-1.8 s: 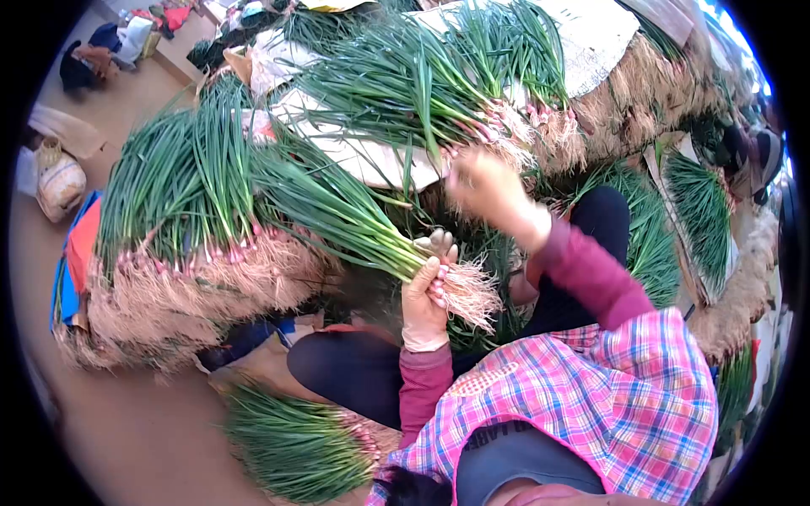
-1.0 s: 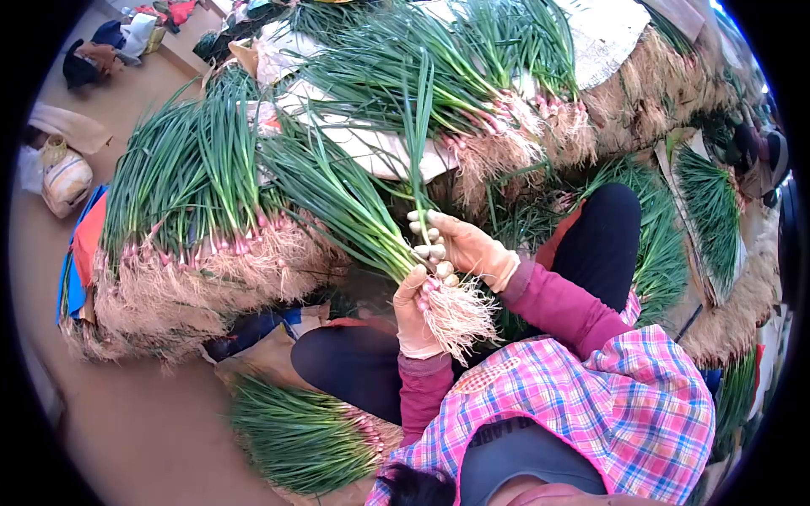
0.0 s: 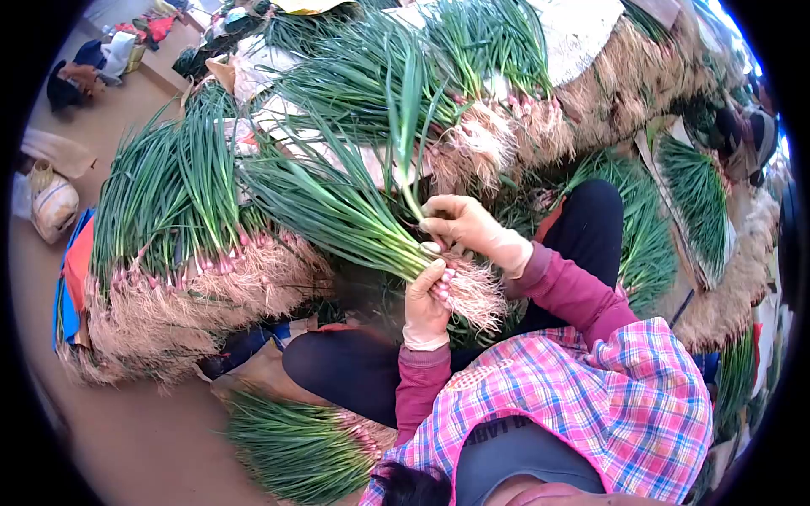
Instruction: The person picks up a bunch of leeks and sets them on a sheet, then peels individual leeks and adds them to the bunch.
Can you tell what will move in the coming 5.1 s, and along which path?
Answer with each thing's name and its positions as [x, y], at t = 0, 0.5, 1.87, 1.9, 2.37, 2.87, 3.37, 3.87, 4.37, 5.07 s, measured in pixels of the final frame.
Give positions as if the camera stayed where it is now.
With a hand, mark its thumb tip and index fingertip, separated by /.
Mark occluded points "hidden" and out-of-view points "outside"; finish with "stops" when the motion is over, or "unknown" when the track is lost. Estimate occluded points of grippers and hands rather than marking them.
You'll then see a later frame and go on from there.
bunch of leeks: [373, 235] [347, 263] [366, 254] [366, 255] [363, 260] [340, 240] [350, 254] [352, 249] [370, 251] [318, 278]
single leek: [404, 171] [363, 199] hidden hidden hidden hidden hidden hidden hidden hidden
single leek: hidden hidden [425, 197] [424, 198] [419, 208] [381, 192] [416, 202] hidden hidden hidden
single leek: hidden hidden hidden hidden hidden hidden hidden [448, 72] [415, 182] [341, 225]
left hand: [436, 262]/[434, 246] [403, 293]/[396, 269] [431, 279]/[425, 256] [430, 279]/[424, 257] [419, 287]/[418, 262] [408, 286]/[410, 260] [420, 289]/[419, 264] [415, 281]/[415, 251] [440, 273]/[434, 259] [384, 308]/[381, 284]
right hand: [426, 218]/[426, 218] [409, 208]/[410, 196] [422, 207]/[409, 203] [426, 206]/[413, 202] [425, 207]/[410, 211] [434, 232]/[433, 225] [464, 198]/[456, 204] [479, 114]/[484, 110] [425, 221]/[429, 227] [433, 250]/[437, 248]

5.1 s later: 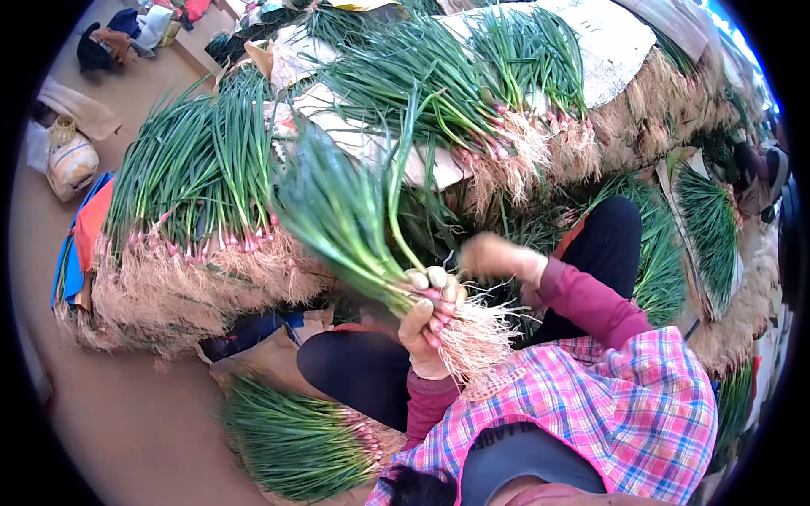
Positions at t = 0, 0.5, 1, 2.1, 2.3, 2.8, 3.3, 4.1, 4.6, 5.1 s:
bunch of leeks: [363, 259] [389, 241] [397, 246] [389, 249] [397, 245] [395, 252] [375, 250] [401, 249] [394, 250] [387, 251]
single leek: hidden [456, 149] [448, 195] [406, 209] [402, 206] [401, 205] hidden hidden hidden hidden
single leek: hidden hidden hidden [449, 129] [458, 146] [428, 190] hidden hidden hidden hidden
single leek: hidden hidden hidden hidden hidden hidden [430, 129] [424, 203] [418, 204] hidden
left hand: [428, 295]/[425, 272] [460, 261]/[452, 240] [463, 273]/[460, 258] [441, 279]/[447, 243] [454, 274]/[453, 249] [463, 271]/[454, 250] [436, 289]/[422, 252] [469, 277]/[466, 261] [452, 289]/[450, 257] [436, 314]/[433, 261]
right hand: [465, 251]/[467, 250] [480, 199]/[490, 190] [459, 214]/[457, 211] [483, 166]/[494, 163] [475, 188]/[476, 190] [440, 196]/[438, 195] [463, 161]/[473, 156] [447, 217]/[448, 220] [422, 199]/[419, 202] [447, 208]/[449, 215]

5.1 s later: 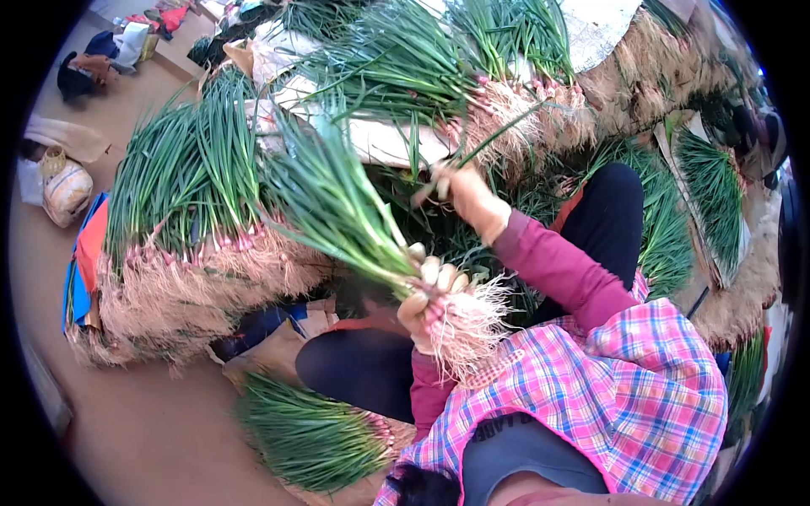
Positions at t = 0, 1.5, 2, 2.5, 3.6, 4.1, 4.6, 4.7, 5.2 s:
bunch of leeks: [367, 238] [384, 236] [265, 183] [379, 215] [378, 224] [371, 236] [373, 232] [371, 230] [380, 224]
single leek: hidden [416, 172] [282, 107] hidden hidden hidden hidden hidden hidden
single leek: hidden hidden [418, 114] [421, 161] [405, 175] [386, 188] [400, 182] [394, 179] hidden
single leek: hidden hidden hidden hidden hidden hidden [398, 131] [399, 127] [413, 168]
left hand: [422, 298]/[415, 243] [436, 274]/[437, 245] [307, 215]/[307, 164] [440, 236]/[439, 216] [442, 256]/[439, 228] [425, 259]/[427, 234] [426, 263]/[428, 228] [418, 263]/[419, 221] [439, 253]/[446, 237]
right hand: [434, 187]/[437, 193] [451, 218]/[450, 231] [453, 162]/[466, 158] [465, 209]/[466, 208] [418, 182]/[417, 170] [482, 112]/[480, 116] [452, 198]/[457, 175] [428, 170]/[434, 152] [461, 182]/[454, 194]

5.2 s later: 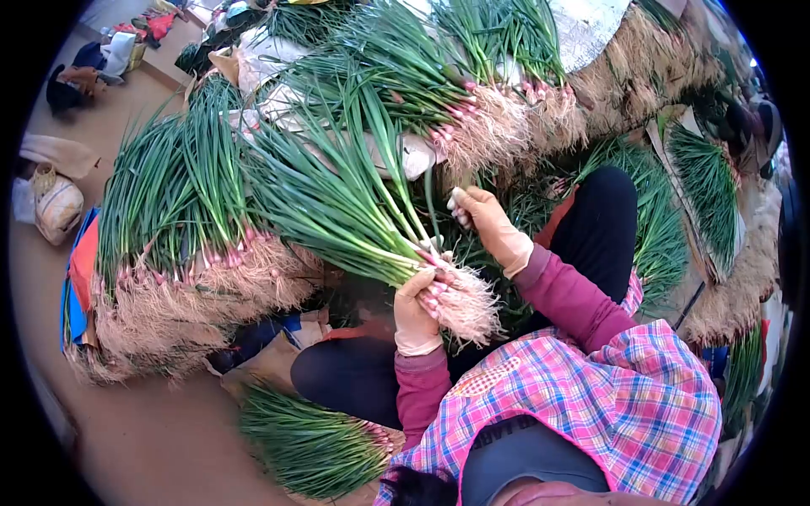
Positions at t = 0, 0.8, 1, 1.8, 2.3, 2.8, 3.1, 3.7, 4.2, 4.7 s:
bunch of leeks: [367, 240] [345, 259] [360, 242] [366, 241] [373, 236] [383, 239] stops
single leek: [399, 183] [347, 199] hidden hidden hidden hidden hidden hidden hidden hidden
single leek: hidden hidden hidden hidden [450, 154] [433, 187] stops
left hand: [428, 268]/[435, 251] [410, 289]/[404, 251] [412, 270]/[417, 237] [414, 280]/[425, 245] [439, 260]/[447, 237] [447, 271]/[452, 248] [439, 272]/[445, 246] [433, 275]/[448, 247] [451, 261]/[459, 250] [449, 268]/[460, 257]
right hand: [449, 193]/[442, 205] [466, 198]/[466, 189] [444, 108]/[456, 111] [432, 156]/[438, 155] [460, 198]/[457, 198] [447, 203]/[437, 209] [455, 184]/[441, 196] [447, 190]/[444, 209] [433, 207]/[441, 195] [448, 208]/[442, 215]

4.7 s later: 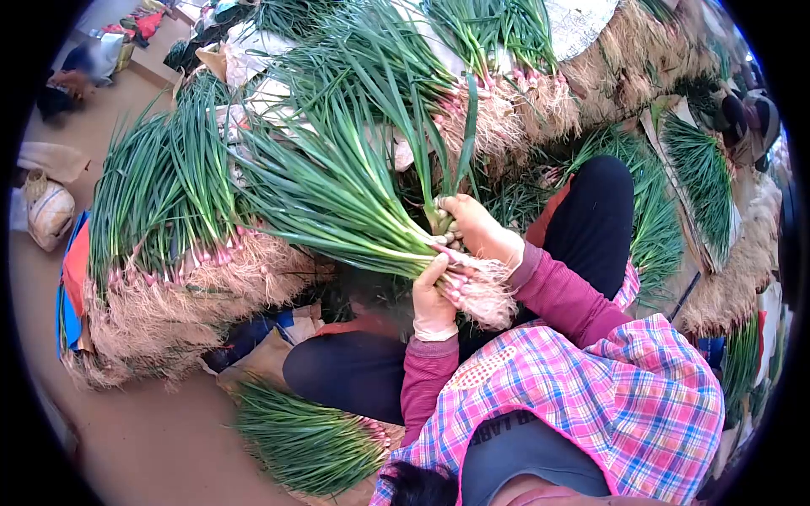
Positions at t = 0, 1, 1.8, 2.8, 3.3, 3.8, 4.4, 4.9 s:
bunch of leeks: [376, 234] [344, 241] [365, 233] [365, 228] [352, 238] [356, 237] [365, 240] [355, 240]
single leek: [425, 180] [385, 174] [396, 156] [397, 153] [374, 175] hidden hidden hidden
thin leek: hidden hidden [496, 39] [515, 23] hidden hidden hidden hidden
single leek: hidden hidden hidden hidden hidden [406, 129] [399, 193] hidden
left hand: [441, 260]/[451, 249] [409, 278]/[410, 245] [425, 263]/[427, 238] [425, 262]/[426, 237] [411, 267]/[410, 236] [416, 270]/[421, 234] [425, 268]/[431, 247] [408, 274]/[413, 233]
right hand: [438, 199]/[432, 206] [443, 224]/[443, 224] [498, 29]/[492, 29] [551, 29]/[550, 30] [606, 151]/[611, 148] [447, 179]/[442, 188] [438, 195]/[439, 200] [436, 82]/[442, 81]

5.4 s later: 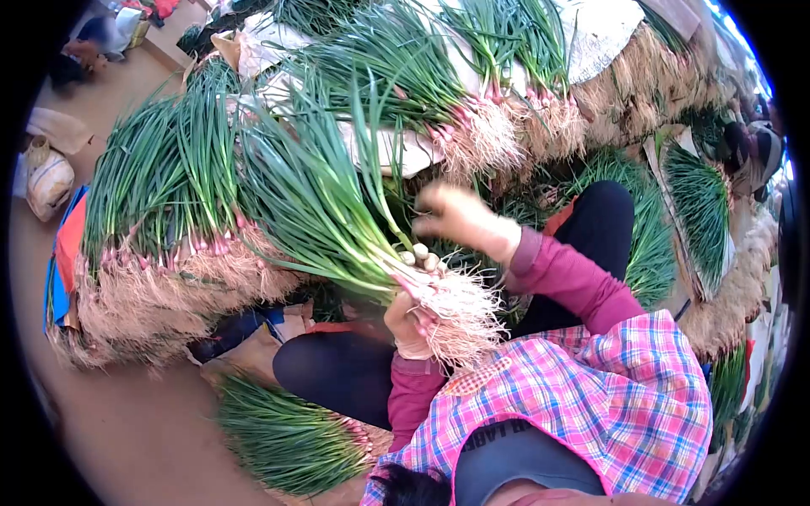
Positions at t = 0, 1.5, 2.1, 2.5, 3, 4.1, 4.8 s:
single leek: hidden hidden hidden [423, 160] [419, 183] hidden hidden
left hand: [405, 294]/[409, 247] [393, 296]/[399, 253] [419, 281]/[424, 242] [418, 281]/[425, 242] [416, 287]/[424, 238] [386, 302]/[394, 252] [393, 302]/[390, 239]
right hand: [418, 224]/[421, 199] [487, 148]/[490, 134] [445, 141]/[449, 130] [445, 211]/[441, 214] [425, 191]/[422, 199] [472, 219]/[461, 212] [551, 140]/[543, 130]

